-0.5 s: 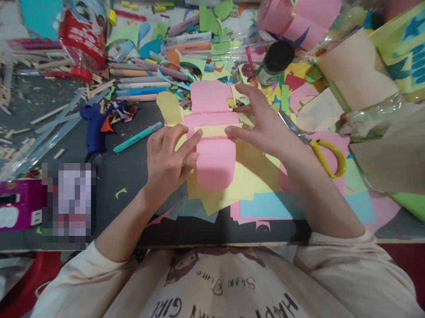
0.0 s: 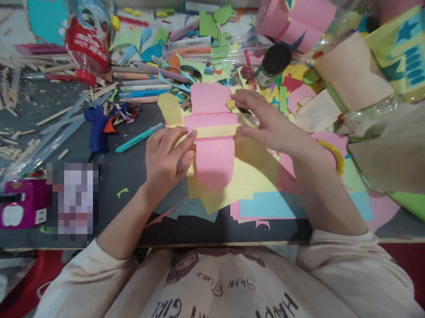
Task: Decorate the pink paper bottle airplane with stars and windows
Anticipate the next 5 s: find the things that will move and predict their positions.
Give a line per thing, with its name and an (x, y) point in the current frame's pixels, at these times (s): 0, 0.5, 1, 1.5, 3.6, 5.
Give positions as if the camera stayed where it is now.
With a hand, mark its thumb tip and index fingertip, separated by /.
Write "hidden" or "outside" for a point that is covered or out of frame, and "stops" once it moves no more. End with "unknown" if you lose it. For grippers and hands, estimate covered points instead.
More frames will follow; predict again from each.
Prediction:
pink paper bottle airplane: (212, 130) (206, 126) (203, 131) (207, 143) (207, 139) (208, 138)
red and yellow scissors: (320, 150) (320, 150) (320, 150) (320, 150) (333, 159) (275, 160)
left hand: (190, 152)/(199, 133) (190, 161)/(200, 137) (206, 169)/(211, 158) (208, 175)/(206, 166) (212, 179)/(214, 151) (211, 176)/(214, 151)
right hand: (237, 130)/(222, 100) (232, 147)/(232, 126) (208, 167)/(214, 147) (211, 170)/(217, 158) (317, 162)/(317, 152) (271, 157)/(271, 151)

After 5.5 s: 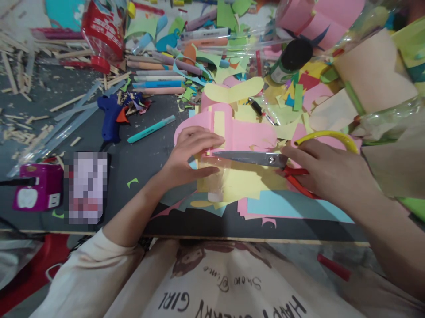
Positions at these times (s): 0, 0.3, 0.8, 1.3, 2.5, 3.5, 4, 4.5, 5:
pink paper bottle airplane: (218, 133) (219, 133) (214, 133) (219, 132) (227, 108) (233, 106) stops
red and yellow scissors: (289, 161) (317, 155) (322, 144) (328, 148) stops
teal marker: (149, 130) (149, 130) (149, 130) (149, 130) (149, 130) (237, 171) (243, 172) (238, 165) (231, 155)
translucent marker cap: (169, 119) (169, 119) (169, 119) (169, 119) (169, 119) (249, 173) (261, 174) (257, 163) (253, 147)
left hand: (221, 170)/(228, 145) (222, 172)/(227, 151) (173, 119)/(176, 116) (211, 156)/(211, 124) (188, 133)/(193, 136) (229, 175)/(225, 175) (227, 174)/(230, 176) (226, 169)/(232, 164) (227, 164)/(223, 161)
right hand: (285, 159)/(281, 152) (303, 158)/(304, 150) (321, 156)/(320, 141) (213, 176)/(228, 171) (258, 132)/(254, 110) (225, 182)/(213, 148) (240, 175)/(213, 152) (238, 171)/(213, 150) (237, 158)/(221, 156)

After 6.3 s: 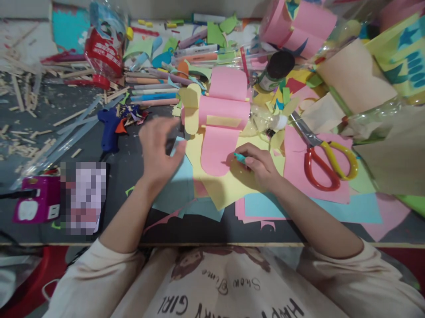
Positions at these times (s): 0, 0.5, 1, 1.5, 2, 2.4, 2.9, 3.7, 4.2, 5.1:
pink paper bottle airplane: (224, 114) (224, 120) (223, 131) stops
teal marker: (240, 158) (259, 170) (251, 158) (239, 164) (242, 162) (250, 160) (258, 154) (270, 153) (267, 157) (268, 164)
translucent marker cap: (177, 142) (155, 121) stops
left hand: (182, 139)/(180, 122) (208, 161)/(217, 156) (214, 172)/(216, 157) (215, 172)/(214, 155) (213, 172)/(214, 153) (213, 173)/(215, 153) (215, 174)/(214, 154) (217, 173)/(213, 153) (213, 173)/(212, 154) (209, 168)/(213, 153)
right hand: (239, 156)/(231, 160) (250, 154)/(240, 157) (232, 153)/(234, 157) (220, 161)/(223, 167) (226, 160)/(230, 168) (234, 158)/(237, 165) (244, 153)/(254, 161) (272, 133)/(257, 151) (254, 147)/(255, 156) (246, 160)/(249, 163)

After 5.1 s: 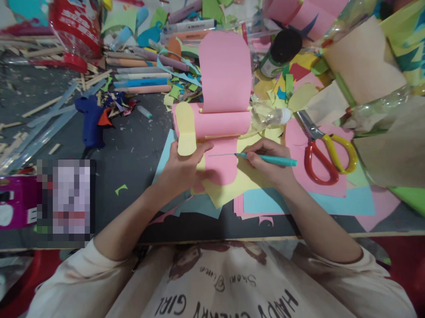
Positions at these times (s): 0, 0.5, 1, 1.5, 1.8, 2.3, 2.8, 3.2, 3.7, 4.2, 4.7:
teal marker: (268, 159) (267, 162) (259, 172) (250, 181) (245, 186) (240, 191) (260, 161) (257, 155) (248, 154) (246, 153) (245, 158)
left hand: (206, 164)/(210, 148) (209, 166)/(210, 149) (212, 168)/(210, 149) (212, 169)/(210, 148) (213, 169)/(210, 148) (211, 169)/(211, 148) (212, 168)/(209, 146) (213, 168)/(209, 146) (212, 168)/(211, 140) stops
right hand: (245, 155)/(248, 158) (246, 157)/(249, 161) (241, 165)/(245, 172) (233, 174)/(231, 183) (228, 177)/(227, 187) (223, 183)/(224, 193) (238, 151)/(239, 162) (236, 150)/(237, 148) (231, 151)/(230, 148) (227, 151)/(228, 150) (224, 156)/(226, 160)

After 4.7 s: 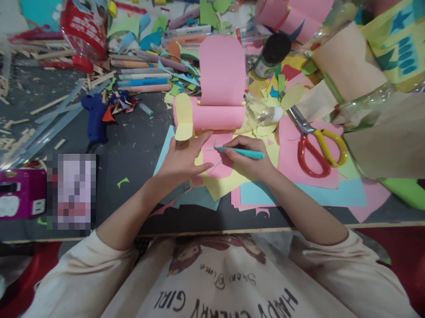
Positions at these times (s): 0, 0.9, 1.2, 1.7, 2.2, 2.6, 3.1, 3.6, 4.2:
teal marker: (240, 152) (239, 165) (238, 168) (249, 152) (243, 146) (242, 146) (244, 148) (249, 151) (253, 152)
right hand: (221, 150)/(223, 154) (218, 167)/(220, 172) (216, 171)/(221, 175) (227, 148)/(228, 152) (225, 144)/(226, 143) (223, 145)/(225, 144) (228, 146)/(228, 149) (231, 150)/(232, 154) (235, 155)/(236, 163)

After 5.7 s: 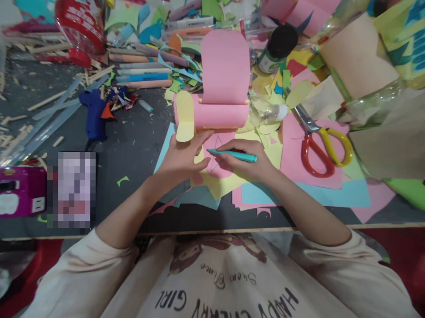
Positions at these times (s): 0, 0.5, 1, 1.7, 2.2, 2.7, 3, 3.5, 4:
teal marker: (234, 155) (248, 157) (256, 155) (253, 144) (247, 143) (245, 146) stops
right hand: (218, 155)/(215, 156) (231, 160)/(233, 167) (239, 159)/(239, 170) (238, 137)/(231, 146) (230, 140)/(230, 141) (227, 144)/(226, 147) (228, 145)/(226, 153) stops

